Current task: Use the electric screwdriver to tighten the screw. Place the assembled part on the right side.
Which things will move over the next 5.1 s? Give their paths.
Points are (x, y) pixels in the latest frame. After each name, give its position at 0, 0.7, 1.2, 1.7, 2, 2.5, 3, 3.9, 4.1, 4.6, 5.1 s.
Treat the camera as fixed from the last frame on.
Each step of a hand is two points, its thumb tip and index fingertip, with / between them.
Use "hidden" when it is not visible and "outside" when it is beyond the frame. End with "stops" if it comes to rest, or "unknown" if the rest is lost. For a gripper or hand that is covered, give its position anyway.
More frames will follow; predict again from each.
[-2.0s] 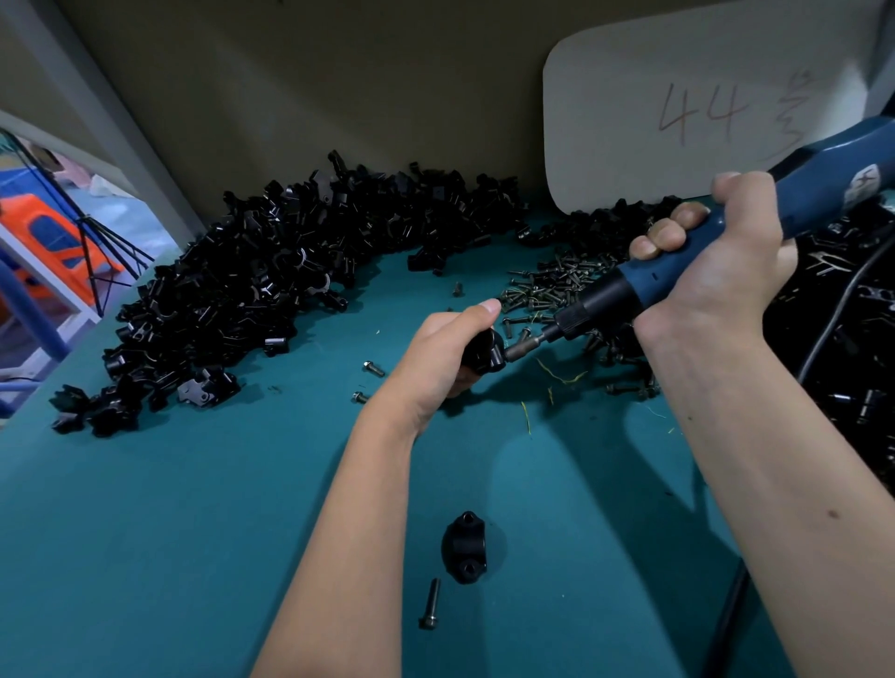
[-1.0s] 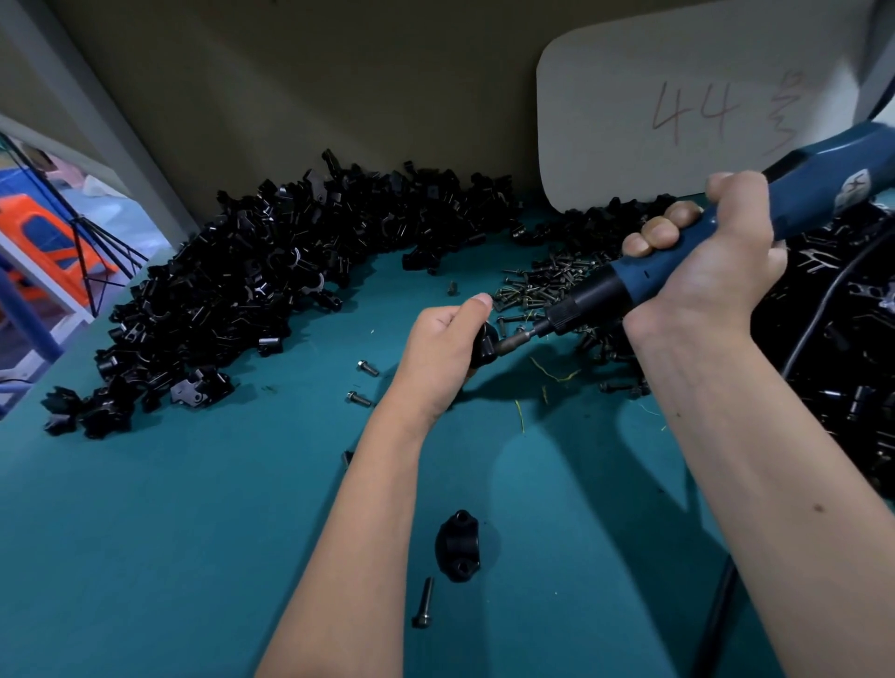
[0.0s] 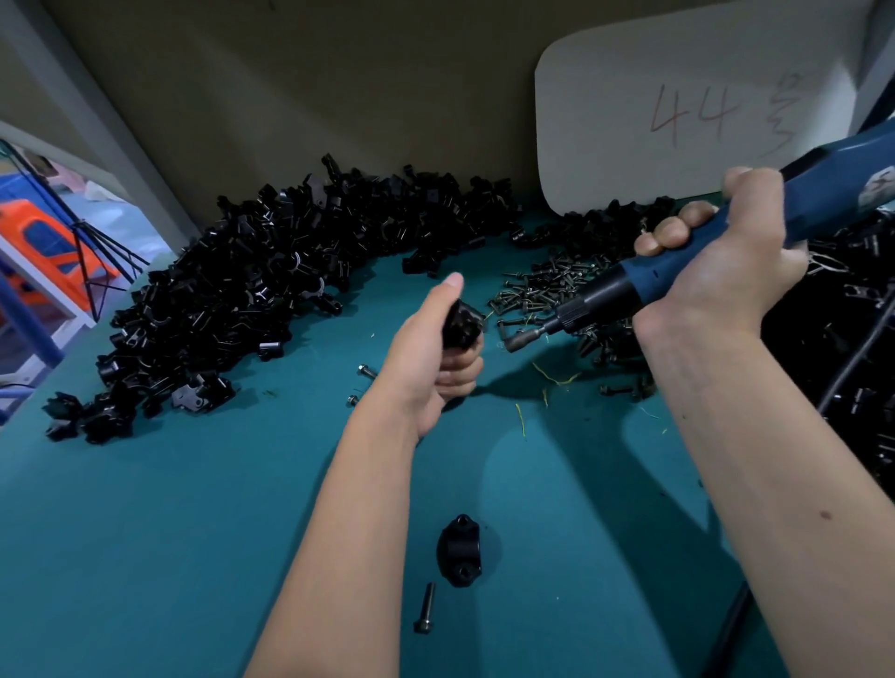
blue electric screwdriver: (720, 238) (668, 239) (525, 334) (534, 373) stops
assembled black ring clamp: (463, 326) (431, 309) (417, 317) (446, 316) (462, 319) (504, 309) (506, 303) (567, 262) (685, 214) (871, 223) hidden
left hand: (458, 280)/(454, 340) (428, 279)/(446, 318) (413, 291)/(432, 324) (418, 288)/(456, 303) (408, 292)/(464, 307) (473, 288)/(494, 291) (510, 323)/(495, 294) (549, 264)/(550, 253) (652, 217)/(667, 209) (828, 205)/(836, 230) (577, 262)/(590, 269)
right hand: (702, 185)/(726, 201) (641, 178)/(662, 207) (490, 311)/(528, 287) (488, 284)/(499, 277) (481, 287)/(483, 308) (516, 264)/(534, 317) (519, 274)/(511, 283) (572, 235)/(578, 247) (684, 205)/(688, 198) (853, 213)/outside (621, 223)/(605, 217)

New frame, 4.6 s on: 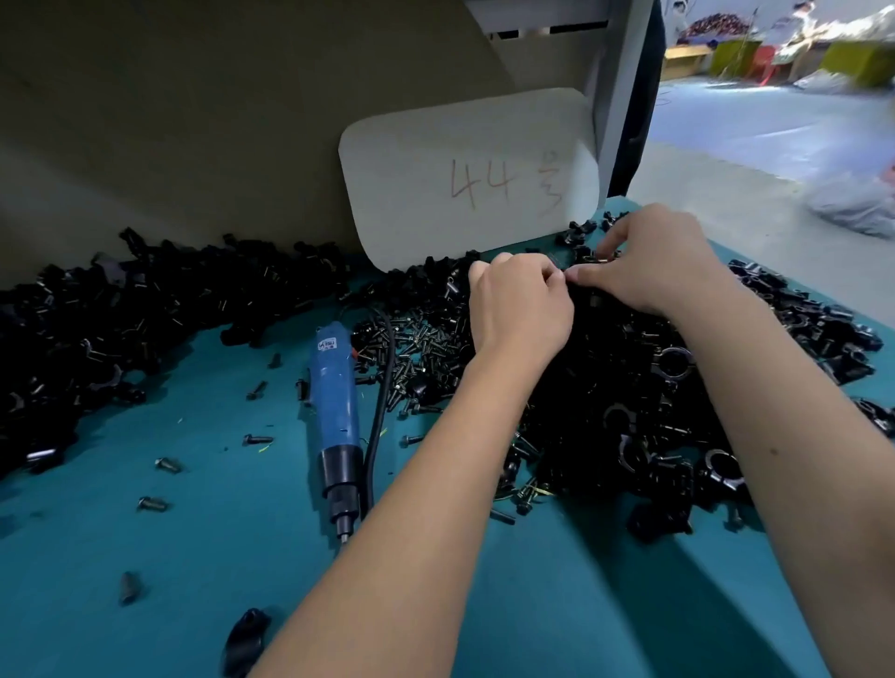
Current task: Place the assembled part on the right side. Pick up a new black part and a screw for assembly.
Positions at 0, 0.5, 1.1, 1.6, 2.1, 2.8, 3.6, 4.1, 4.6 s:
black clamp body: hidden hidden hidden (238, 387) (232, 417) (261, 401) (263, 398) (246, 408) (157, 410)
black clamp cap: hidden hidden hidden (318, 344) (317, 369) (290, 378) (271, 359) (255, 382) (173, 389)
left hand: (547, 264)/(560, 282) (375, 323)/(390, 328) (273, 343)/(255, 326) (253, 360)/(225, 370) (257, 422)/(243, 386) (267, 421)/(261, 387) (267, 402)/(257, 372) (247, 399)/(255, 377) (165, 391)/(153, 386)
right hand: (565, 269)/(611, 280) (415, 283)/(406, 278) (402, 302)/(398, 295) (287, 306)/(285, 325) (304, 345)/(298, 350) (297, 386)/(276, 354) (283, 327)/(297, 383) (256, 356)/(281, 381) outside

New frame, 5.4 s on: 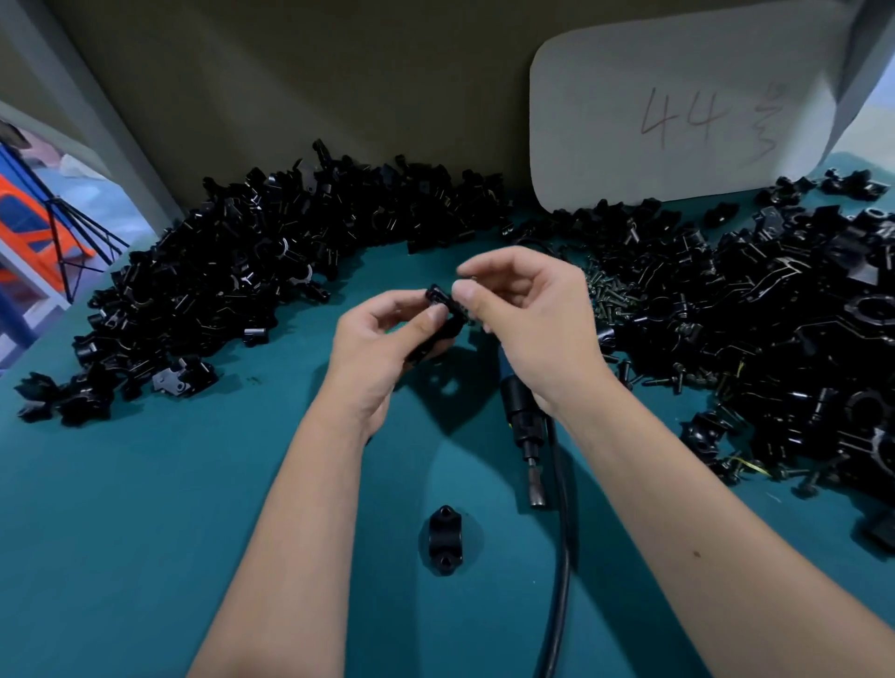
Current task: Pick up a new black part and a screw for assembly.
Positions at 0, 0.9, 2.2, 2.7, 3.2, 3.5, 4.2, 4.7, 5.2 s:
black clamp body: (431, 324) (446, 316) (452, 321) (454, 319) (455, 320) (460, 319) (461, 319) (465, 309) (470, 312)
black clamp cap: (447, 306) (464, 301) (474, 311) (472, 311) (477, 307) (481, 308) stops
long hex-head screw: (460, 303) (439, 285) (449, 295) (451, 295) (452, 287) (457, 286) (460, 288) hidden hidden
left hand: (441, 313)/(440, 302) (446, 298)/(452, 297) (476, 324)/(470, 304) (478, 324)/(473, 305) (476, 317)/(481, 294) (478, 319)/(485, 295) (481, 321)/(485, 298) (488, 321)/(481, 293) (499, 329)/(474, 293)
right hand: (459, 292)/(461, 281) (573, 295)/(555, 279) (487, 293)/(485, 285) (484, 299)/(480, 290) (480, 282)/(489, 295) (481, 283)/(490, 296) (480, 280)/(500, 295) (471, 287)/(507, 300) (476, 274)/(485, 284)

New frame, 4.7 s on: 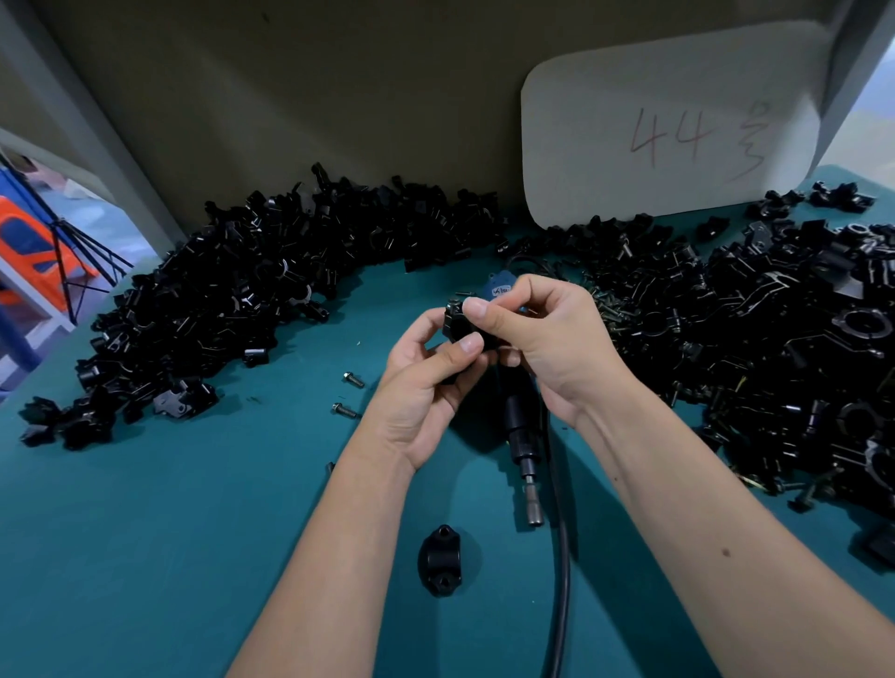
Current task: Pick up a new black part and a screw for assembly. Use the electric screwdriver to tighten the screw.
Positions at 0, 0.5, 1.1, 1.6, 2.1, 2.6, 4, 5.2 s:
blue electric screwdriver: (516, 384) (516, 384) (516, 384) (514, 379) (580, 279) (614, 270) (683, 231) (665, 231)
black clamp body: (460, 328) (466, 331) (464, 352) (423, 341) (431, 360) (449, 361) (471, 371) (475, 371)
black clamp cap: (481, 324) (480, 323) (478, 342) (440, 327) (443, 345) (461, 363) hidden hidden
left hand: (483, 340)/(476, 312) (494, 347)/(469, 312) (500, 356)/(482, 329) (433, 314)/(422, 323) (434, 327)/(441, 339) (453, 347)/(456, 358) (472, 355)/(470, 363) (477, 354)/(474, 362)
right hand: (466, 308)/(501, 320) (470, 294)/(479, 304) (471, 297)/(502, 335) (467, 358)/(534, 328) (573, 218)/(566, 231) (631, 160)/(605, 204) (648, 181)/(674, 188) (638, 180)/(664, 188)

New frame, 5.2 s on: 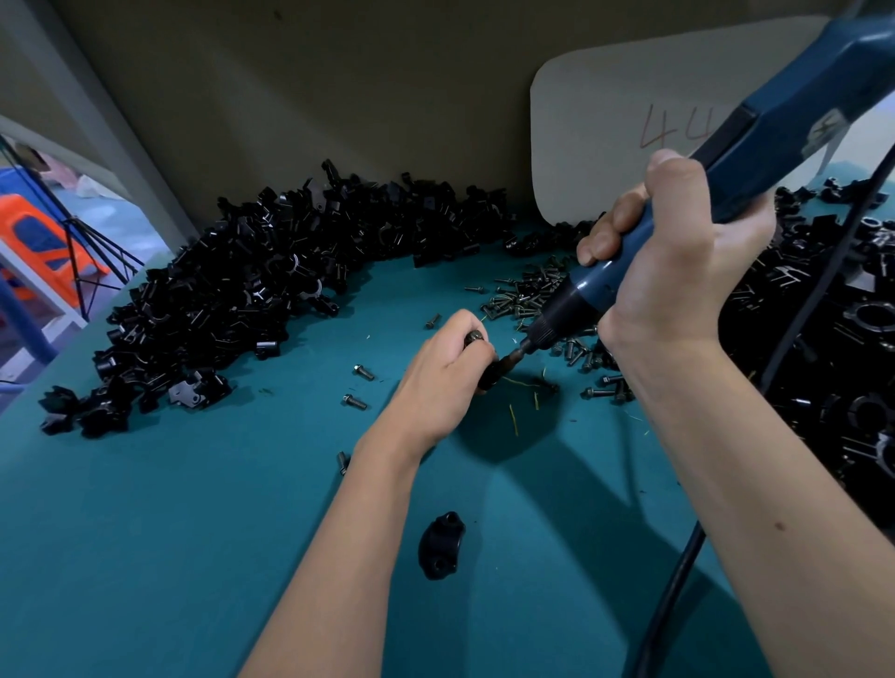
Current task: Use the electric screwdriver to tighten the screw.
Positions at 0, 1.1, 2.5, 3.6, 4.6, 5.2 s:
blue electric screwdriver: (678, 214) (670, 206) (697, 218) (685, 231) (681, 231) (674, 226)
left hand: (486, 346)/(483, 355) (485, 344)/(486, 351) (523, 367)/(479, 371) (513, 364)/(495, 377) (503, 361)/(479, 377) (505, 357)/(488, 380)
right hand: (649, 172)/(675, 179) (645, 157)/(682, 155) (698, 145)/(709, 167) (674, 174)/(696, 185) (666, 179)/(686, 191) (663, 165)/(678, 179)

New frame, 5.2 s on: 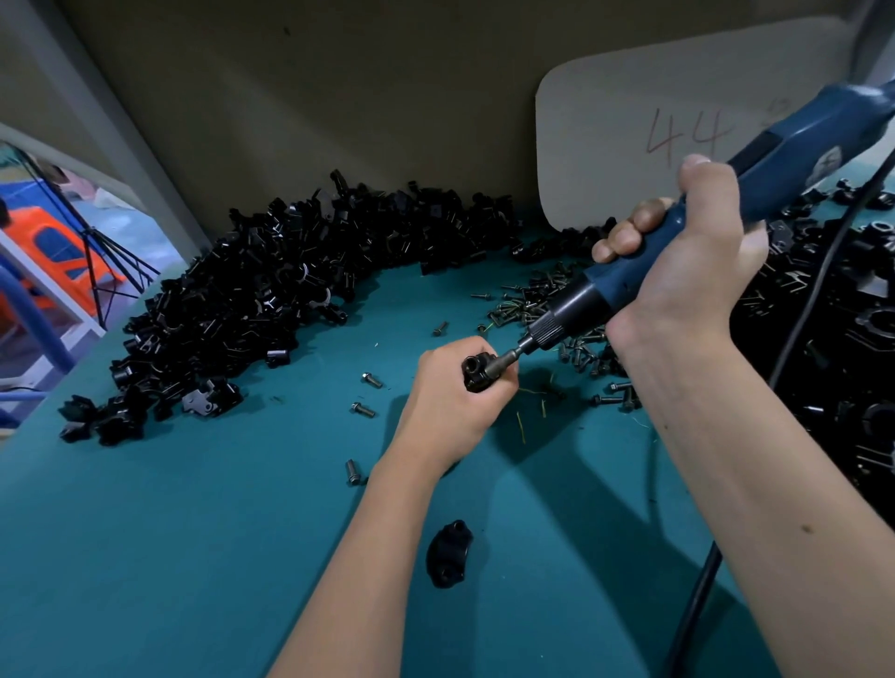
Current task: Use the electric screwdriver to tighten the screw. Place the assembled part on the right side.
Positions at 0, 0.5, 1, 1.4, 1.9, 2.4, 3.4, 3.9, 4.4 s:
blue electric screwdriver: (678, 235) (695, 223) (584, 292) (517, 388) (529, 386) stops
black clamp body: (478, 372) (493, 373) (398, 353) (396, 357) (495, 327) hidden hidden hidden hidden
black clamp cap: hidden hidden (398, 329) (396, 334) (497, 302) hidden hidden hidden hidden
left hand: (512, 365)/(495, 388) (512, 372)/(486, 383) (387, 312)/(425, 330) (382, 324)/(402, 349) (466, 283)/(513, 312) (781, 282)/(771, 309) (464, 261)/(454, 243) (443, 287)/(440, 256) (434, 299)/(432, 293)
right hand: (667, 174)/(683, 187) (673, 175)/(698, 178) (558, 229)/(584, 243) (483, 366)/(515, 344) (496, 313)/(508, 301) (801, 242)/(805, 235) (602, 258)/(583, 242) (633, 238)/(617, 236) (516, 274)/(530, 263)

